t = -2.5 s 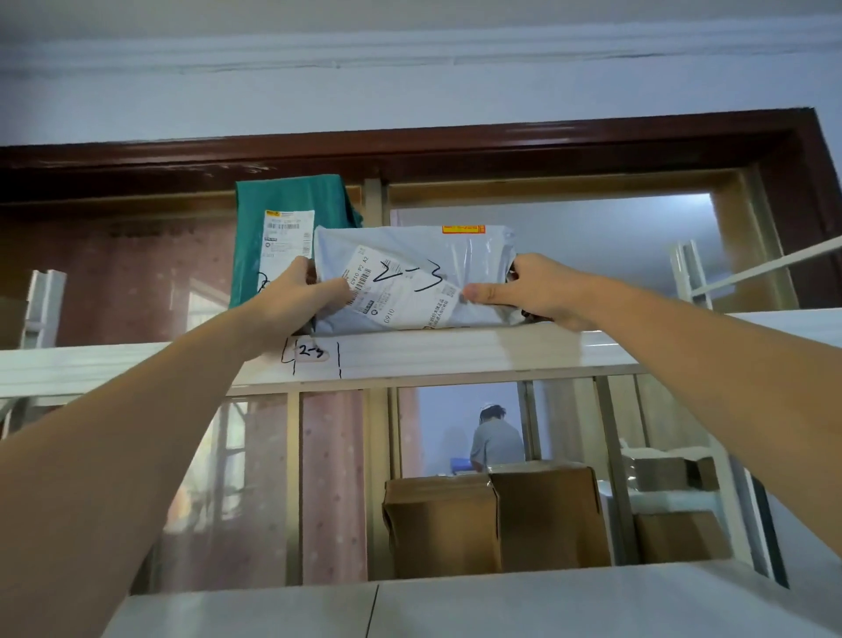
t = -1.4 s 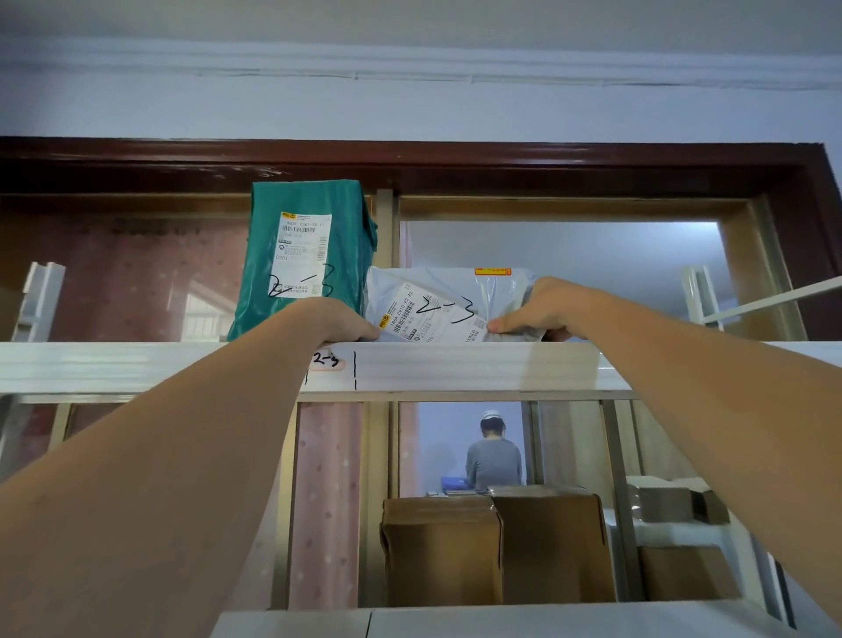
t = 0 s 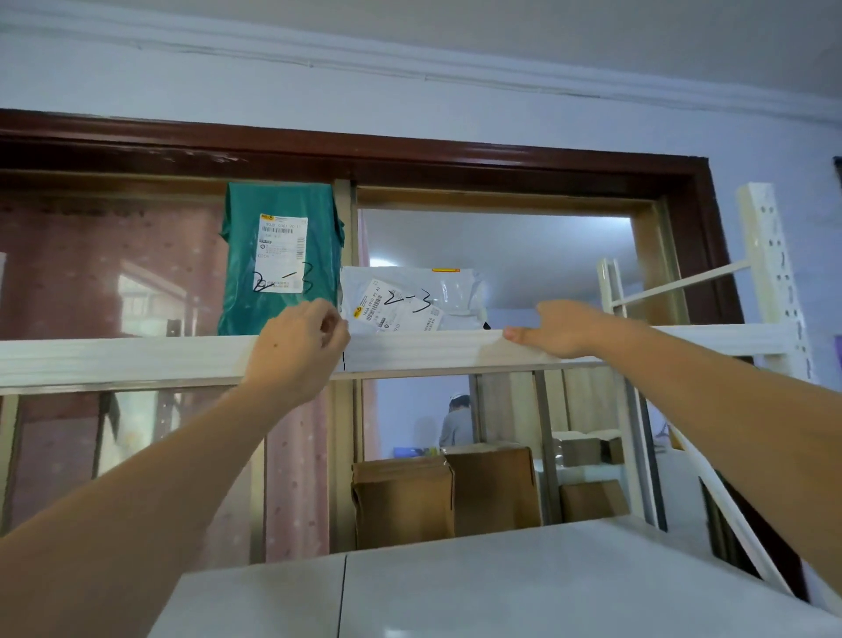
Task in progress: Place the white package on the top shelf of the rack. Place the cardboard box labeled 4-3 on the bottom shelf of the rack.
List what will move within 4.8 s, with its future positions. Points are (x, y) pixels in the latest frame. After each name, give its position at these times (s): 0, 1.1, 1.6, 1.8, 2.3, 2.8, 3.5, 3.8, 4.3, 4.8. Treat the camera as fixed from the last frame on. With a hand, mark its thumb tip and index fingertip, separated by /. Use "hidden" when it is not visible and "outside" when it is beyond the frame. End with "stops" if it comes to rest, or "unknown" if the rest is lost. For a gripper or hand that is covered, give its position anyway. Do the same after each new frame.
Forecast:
left hand: (340, 321)/(333, 333) outside unknown
right hand: (505, 327)/(539, 318) outside unknown

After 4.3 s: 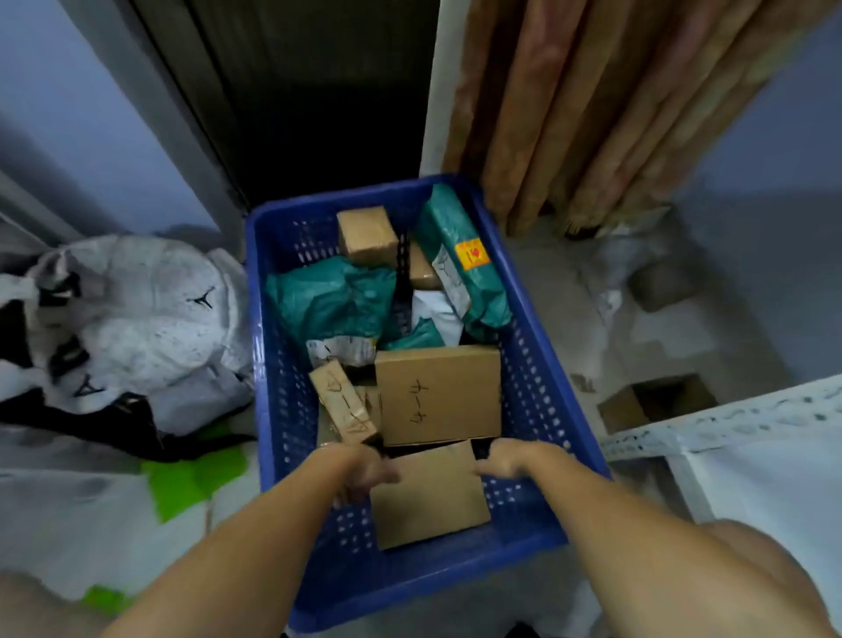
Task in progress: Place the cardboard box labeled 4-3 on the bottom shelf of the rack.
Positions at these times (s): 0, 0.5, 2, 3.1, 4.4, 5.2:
right hand: (465, 464)/(487, 466) (451, 453)/(475, 461) unknown

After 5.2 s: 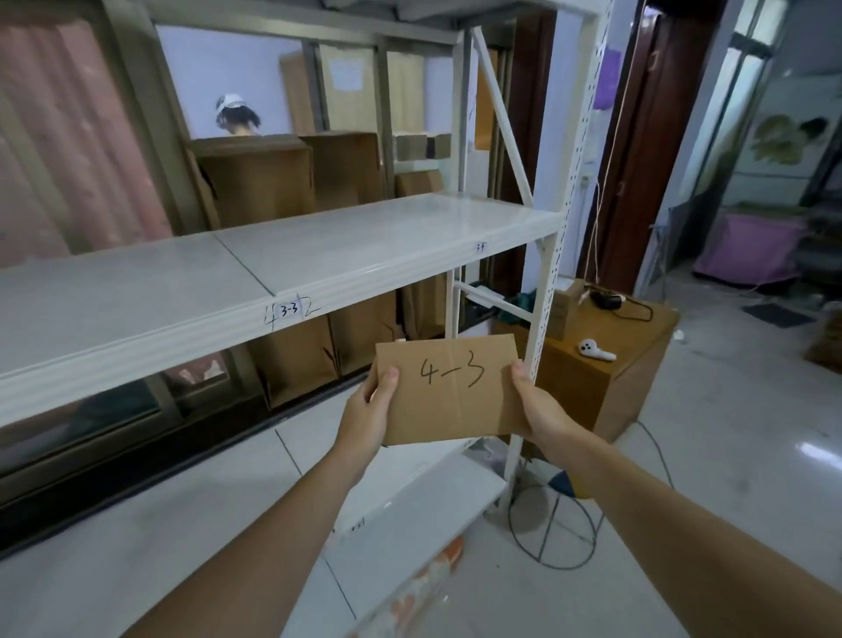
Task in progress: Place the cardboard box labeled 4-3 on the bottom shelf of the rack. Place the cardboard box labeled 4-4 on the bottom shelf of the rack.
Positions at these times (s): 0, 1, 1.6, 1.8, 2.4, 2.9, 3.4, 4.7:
cardboard box labeled 4-3: (447, 389) (312, 480) (298, 481) (294, 474) (293, 474) (293, 474) (293, 474) hidden
left hand: (391, 366)/(394, 366) (267, 482)/(267, 488) (261, 496)/(262, 484) (257, 488)/(258, 478) (241, 480)/(226, 497) (244, 483)/(207, 460) (327, 475)/(263, 474) unknown
right hand: (513, 362)/(502, 381) (339, 440)/(341, 455) (330, 455)/(324, 457) (325, 446)/(321, 451) (330, 426)/(341, 417) (367, 420)/(369, 393) (422, 437)/(411, 389) unknown

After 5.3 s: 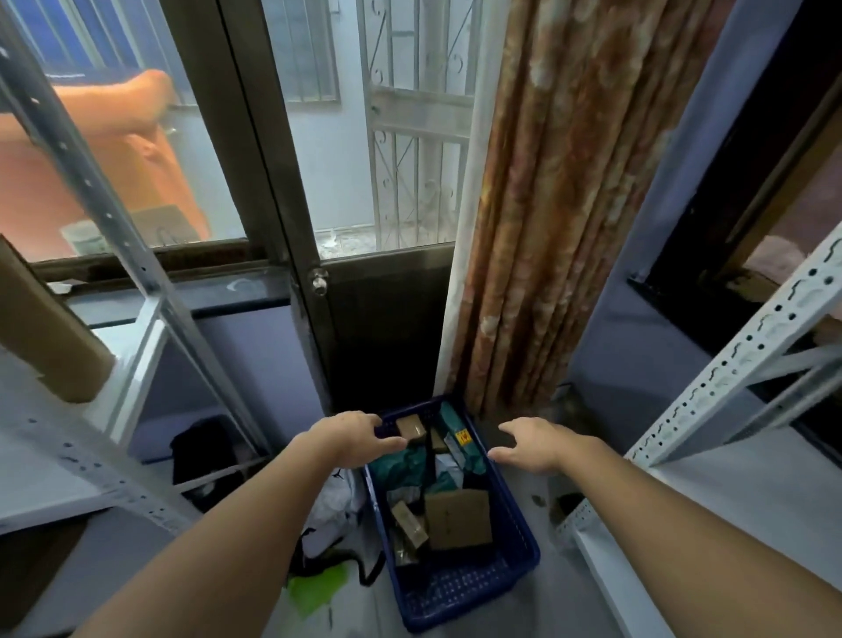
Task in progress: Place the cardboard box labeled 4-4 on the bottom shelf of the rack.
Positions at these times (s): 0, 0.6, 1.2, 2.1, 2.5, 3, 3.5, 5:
flat cardboard box labeled 4-4: (458, 518) (458, 518) (457, 516) (458, 433) (497, 285) (538, 193) (727, 273) hidden
left hand: (408, 439)/(377, 420) (431, 429)/(406, 418) (445, 499)/(420, 488) (462, 369)/(456, 377) (482, 210)/(445, 191) (521, 186)/(508, 195) (701, 256)/(680, 253) unknown
right hand: (489, 450)/(501, 420) (485, 449)/(499, 436) (476, 508)/(485, 508) (474, 402)/(479, 418) (524, 248)/(519, 286) (585, 164)/(575, 205) outside/(777, 314) unknown

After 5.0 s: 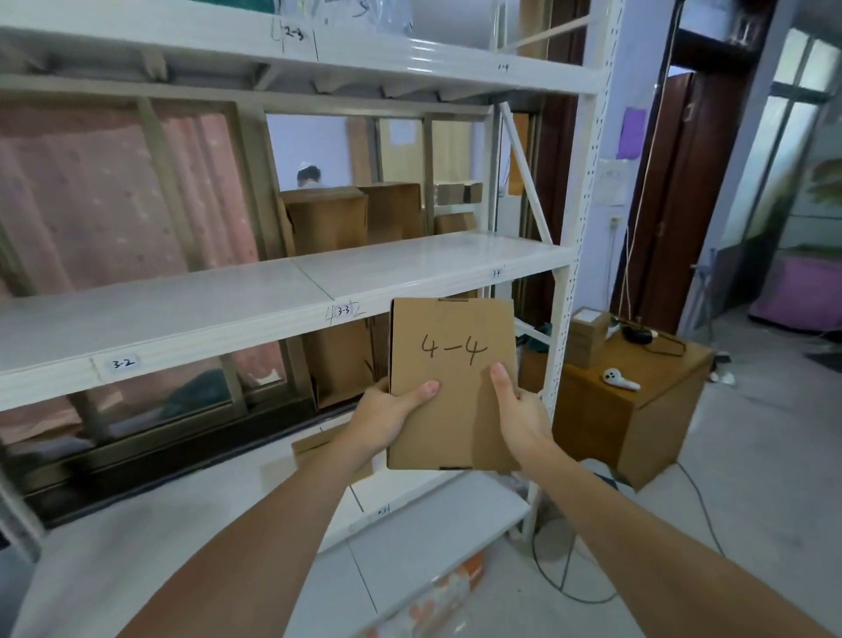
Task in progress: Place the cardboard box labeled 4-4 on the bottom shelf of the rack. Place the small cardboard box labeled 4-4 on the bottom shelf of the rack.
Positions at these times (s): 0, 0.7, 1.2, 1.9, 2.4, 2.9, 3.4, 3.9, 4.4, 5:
flat cardboard box labeled 4-4: (453, 384) (508, 363) (478, 367) (471, 405) (465, 425) (444, 413) stops
left hand: (438, 382)/(420, 385) (508, 351)/(490, 355) (481, 365)/(463, 356) (471, 406)/(454, 398) (464, 427)/(450, 426) (444, 415)/(433, 418) (447, 407)/(424, 414) (472, 407)/(443, 404) (536, 418)/(497, 405) (503, 457)/(457, 448)
right hand: (497, 364)/(493, 393) (546, 338)/(542, 361) (505, 352)/(505, 351) (496, 400)/(493, 391) (494, 410)/(489, 410) (473, 402)/(466, 400) (481, 396)/(485, 382) (535, 393)/(532, 379) (596, 395)/(587, 385) (547, 412)/(528, 396)

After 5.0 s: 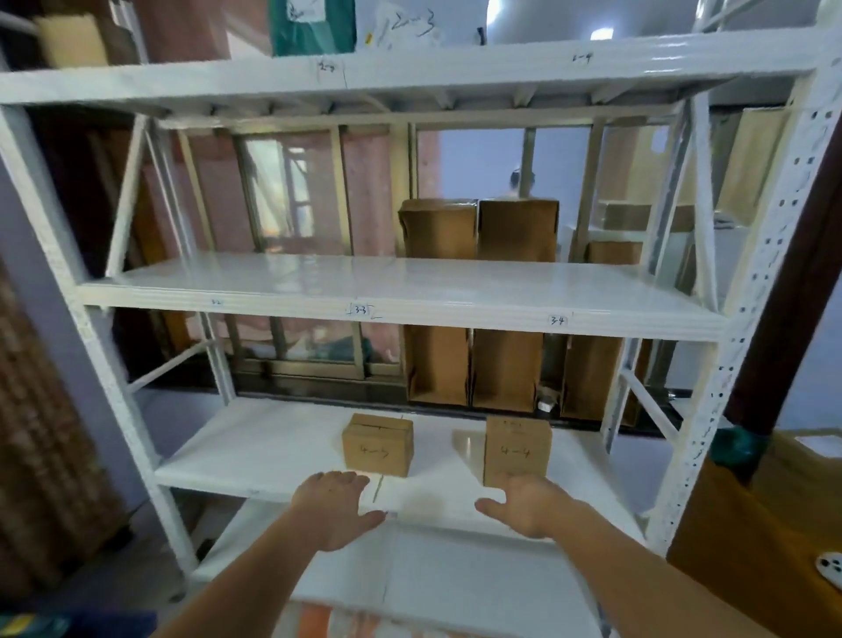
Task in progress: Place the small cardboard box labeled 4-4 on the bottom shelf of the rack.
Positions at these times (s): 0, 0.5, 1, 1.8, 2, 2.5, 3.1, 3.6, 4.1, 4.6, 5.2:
left hand: (384, 510)/(367, 476) (41, 600)/(13, 610) outside outside outside outside outside outside outside outside outside
right hand: (476, 499)/(494, 473) (176, 542)/(205, 501) outside outside outside outside outside outside outside outside outside

